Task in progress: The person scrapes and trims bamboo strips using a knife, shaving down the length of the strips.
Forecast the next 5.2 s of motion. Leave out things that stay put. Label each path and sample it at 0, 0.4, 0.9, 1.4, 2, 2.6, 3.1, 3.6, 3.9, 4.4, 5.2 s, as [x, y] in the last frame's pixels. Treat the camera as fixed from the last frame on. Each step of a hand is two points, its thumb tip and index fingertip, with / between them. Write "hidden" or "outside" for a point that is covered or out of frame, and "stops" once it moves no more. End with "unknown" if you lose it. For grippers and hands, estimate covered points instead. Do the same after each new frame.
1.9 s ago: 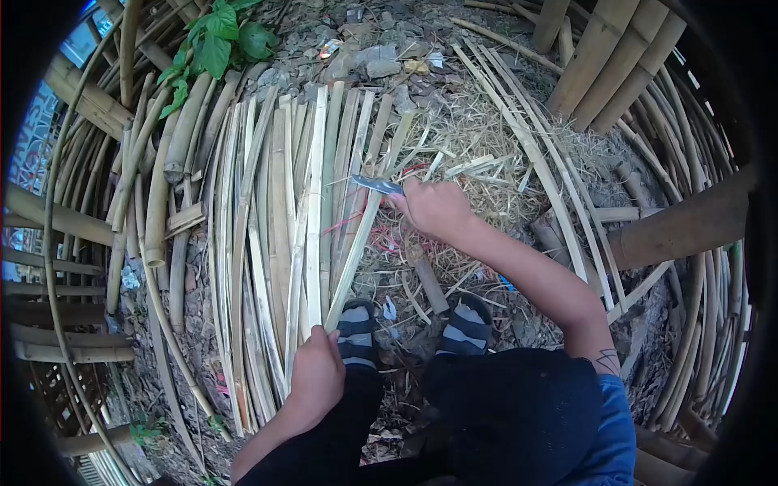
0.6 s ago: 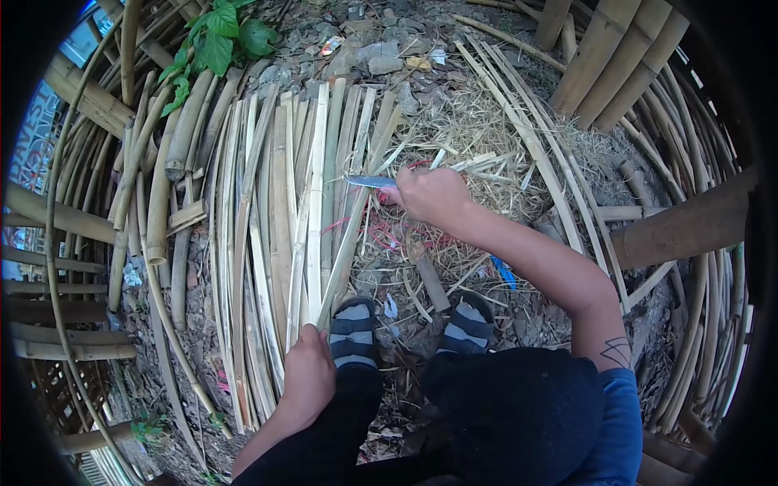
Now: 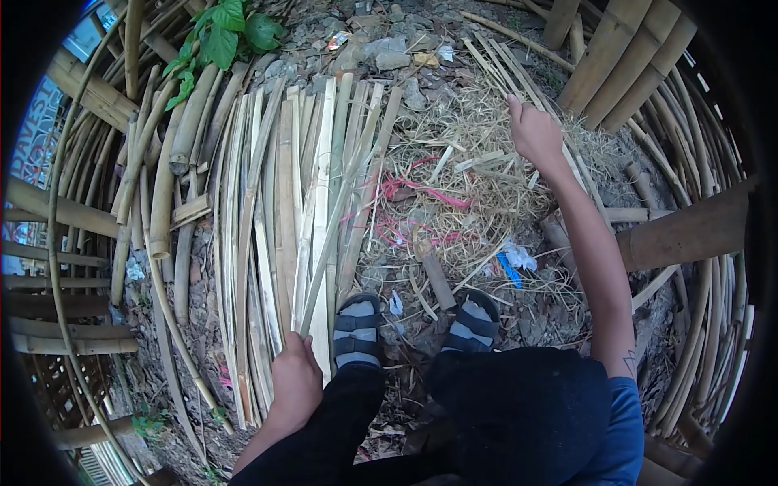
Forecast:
green-handled knife: [512, 100] [377, 187] [473, 128] [360, 214] [473, 125] [421, 152] [439, 141] [391, 195] [385, 200] [384, 209] [407, 207]
pale bamboo strip: [333, 225] [358, 226] [346, 223] [341, 224] [341, 218] [358, 221] [359, 220] [361, 224] [359, 227] [363, 234] [347, 218]
left hand: [309, 341]/[304, 350] [322, 333]/[318, 340] [317, 338]/[313, 348] [319, 329]/[314, 345] [308, 337]/[304, 355] [322, 333]/[319, 351] [322, 333]/[317, 350] [323, 334]/[319, 351] [322, 333]/[318, 350] [325, 333]/[320, 349] [316, 328]/[312, 345]
right hand: [501, 102]/[514, 124] [377, 195]/[405, 199] [468, 129]/[488, 146] [368, 222]/[384, 216] [467, 126]/[477, 155] [393, 153]/[399, 164] [406, 153]/[414, 160] [410, 177]/[396, 160] [406, 181]/[388, 163] [408, 185]/[402, 176] [390, 221]/[394, 226]

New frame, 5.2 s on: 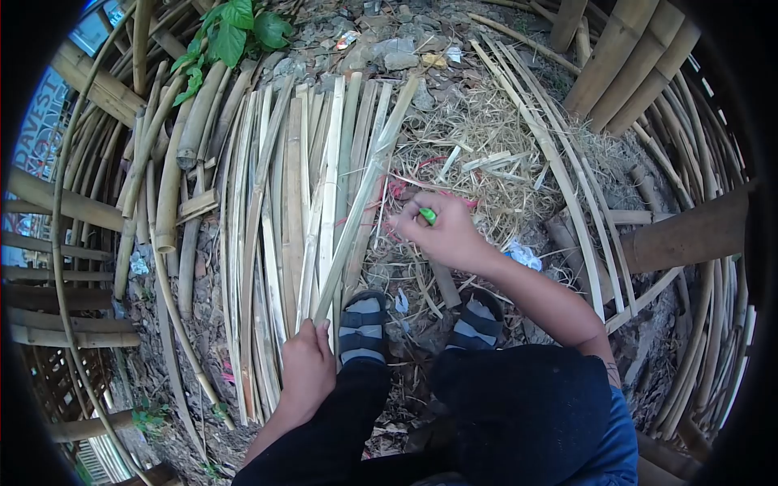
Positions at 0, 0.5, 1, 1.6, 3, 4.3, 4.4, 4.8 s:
green-handled knife: [417, 203] [383, 185] [470, 135] [386, 183] [388, 181] [404, 215] [367, 278] [367, 288]
pale bamboo strip: [356, 214] [350, 215] [345, 217] [363, 215] hidden [377, 221] [376, 212] [387, 220]
right hand: [400, 216]/[403, 222] [404, 191]/[407, 179] [457, 139]/[468, 140] [402, 175]/[398, 159] [409, 180]/[415, 165] [413, 226]/[421, 229] [380, 282]/[394, 276] [374, 296]/[394, 287]

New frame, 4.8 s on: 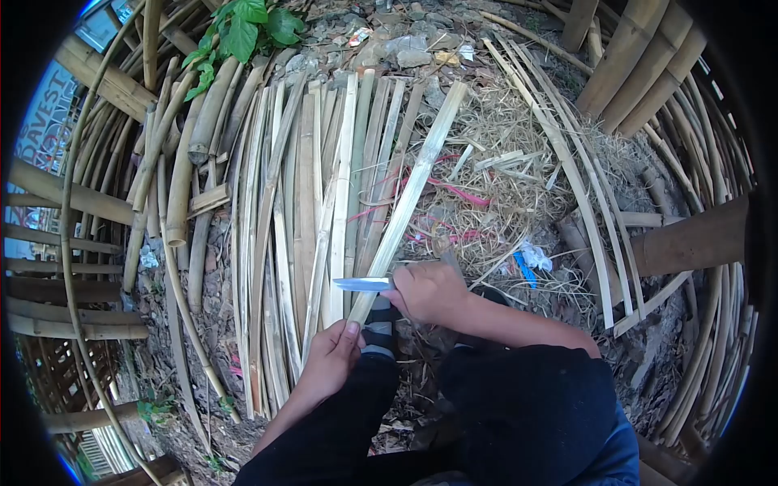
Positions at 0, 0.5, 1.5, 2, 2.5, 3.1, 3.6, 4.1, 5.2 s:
green-handled knife: [379, 284] [429, 195] [416, 257] [453, 200] [496, 151] [504, 164] [415, 239] [450, 210] [428, 237]
pale bamboo strip: [400, 216] [404, 235] [421, 235] [415, 235] [408, 238] [424, 239] [386, 274] [378, 292] [365, 298]
left hand: [356, 323]/[363, 346] [357, 330]/[362, 355] [358, 333]/[363, 363] [355, 333]/[361, 363] [347, 341]/[353, 372] [352, 339]/[360, 365] [382, 287]/[387, 302] [372, 302]/[373, 328] [365, 305]/[357, 326]
right hand: [385, 293]/[406, 284] [440, 200]/[456, 205] [421, 265]/[443, 252] [459, 208]/[475, 207] [501, 163]/[515, 175] [482, 172]/[480, 190] [415, 254]/[411, 265] [444, 225]/[472, 227] [430, 244]/[454, 241]

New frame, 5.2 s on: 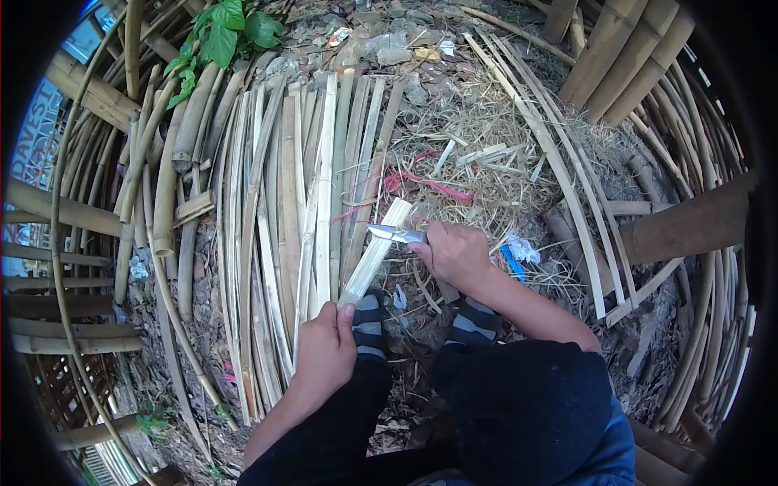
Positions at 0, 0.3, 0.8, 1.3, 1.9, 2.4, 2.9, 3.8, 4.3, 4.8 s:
green-handled knife: [410, 236] [468, 165] [389, 272] [398, 286] [402, 251] [452, 192] [402, 242] [372, 275] [455, 180] [380, 246]
pale bamboo strip: [349, 300] [344, 307] [358, 308] [355, 307] [354, 309] [352, 314] [351, 314] [346, 296] [322, 298] [334, 296]
left hand: [349, 307]/[342, 328] [342, 315]/[336, 339] [351, 317]/[351, 343] [345, 314]/[353, 345] [346, 314]/[352, 348] [343, 320]/[349, 352] [345, 319]/[349, 350] [350, 312]/[345, 320] [330, 316]/[327, 318] [331, 314]/[326, 291]
right hand: [412, 243]/[437, 238] [471, 178]/[483, 195] [392, 275]/[419, 265] [404, 288]/[427, 282] [407, 257]/[432, 251] [450, 209]/[465, 219] [402, 257]/[426, 253] [381, 282]/[409, 277] [451, 198]/[468, 207] [383, 260]/[409, 260]

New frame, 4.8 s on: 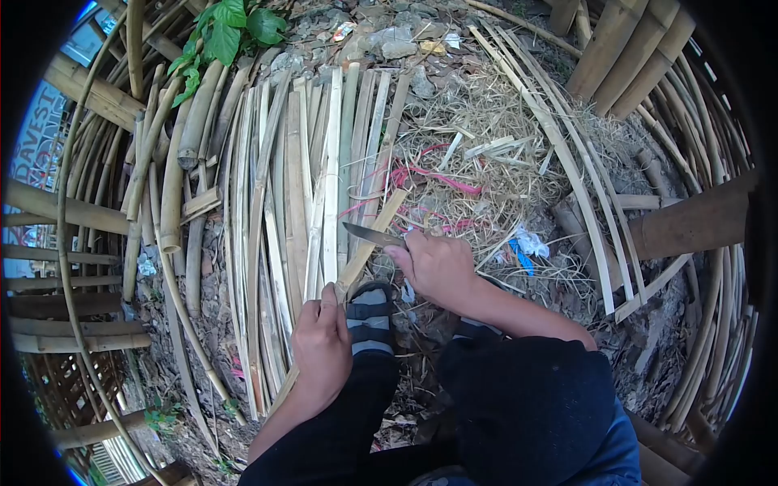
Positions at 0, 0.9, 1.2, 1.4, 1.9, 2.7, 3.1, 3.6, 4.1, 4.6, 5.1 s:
green-handled knife: [387, 239] [398, 241] [443, 186] [389, 264] [430, 193] [458, 175] [436, 207] [382, 292] [391, 254] [407, 237] [416, 225]
pale bamboo strip: [340, 290] [346, 292] [347, 293] [351, 297] [355, 302] stops
left hand: [337, 308]/[332, 285] [342, 313]/[338, 292] [346, 306]/[343, 296] [356, 308]/[350, 319] [360, 311]/[352, 328] [362, 313]/[360, 329] [365, 314]/[360, 332] [362, 312]/[362, 332] [363, 315]/[361, 337] stops
right hand: [390, 253]/[416, 254] [401, 246]/[427, 245] [443, 202]/[456, 214] [396, 269]/[419, 263] [436, 205]/[450, 216] [432, 192]/[432, 193] [426, 209]/[432, 199] [391, 293]/[413, 280] [400, 257]/[424, 255] [410, 247]/[434, 242] [419, 234]/[440, 224]

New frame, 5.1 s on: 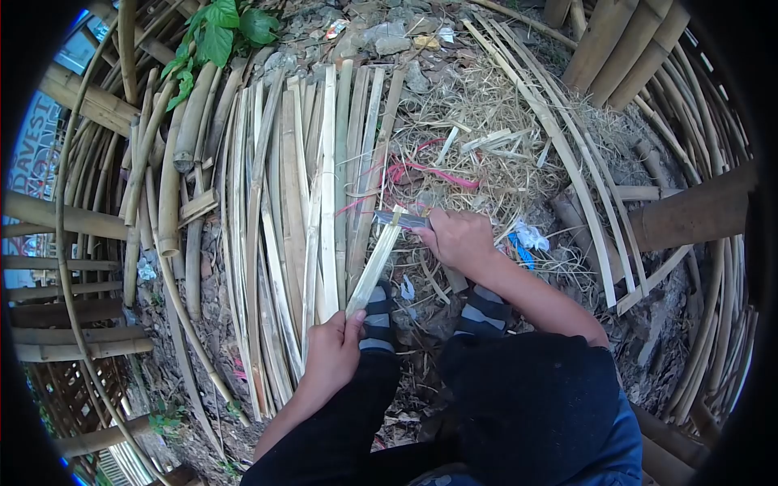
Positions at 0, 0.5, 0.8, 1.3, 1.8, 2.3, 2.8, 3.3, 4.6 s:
green-handled knife: [413, 221] [470, 160] [376, 270] [396, 247] [407, 229] [473, 163] [394, 261] [410, 229] [389, 235]
pale bamboo strip: [356, 305] [342, 307] [351, 304] [353, 303] [351, 303] [352, 310] [353, 307] [351, 305] [340, 295]
left hand: [361, 312]/[357, 335] [347, 315]/[348, 338] [354, 315]/[359, 340] [354, 314]/[357, 339] [354, 315]/[356, 340] [355, 319]/[358, 346] [347, 314]/[361, 348] [344, 311]/[360, 345] [345, 307]/[338, 323]
right hand: [416, 231]/[438, 219] [470, 180]/[484, 193] [383, 277]/[411, 268] [401, 255]/[428, 245] [409, 239]/[435, 226] [463, 178]/[473, 190] [391, 277]/[422, 266] [410, 238]/[437, 228] [397, 243]/[427, 243]

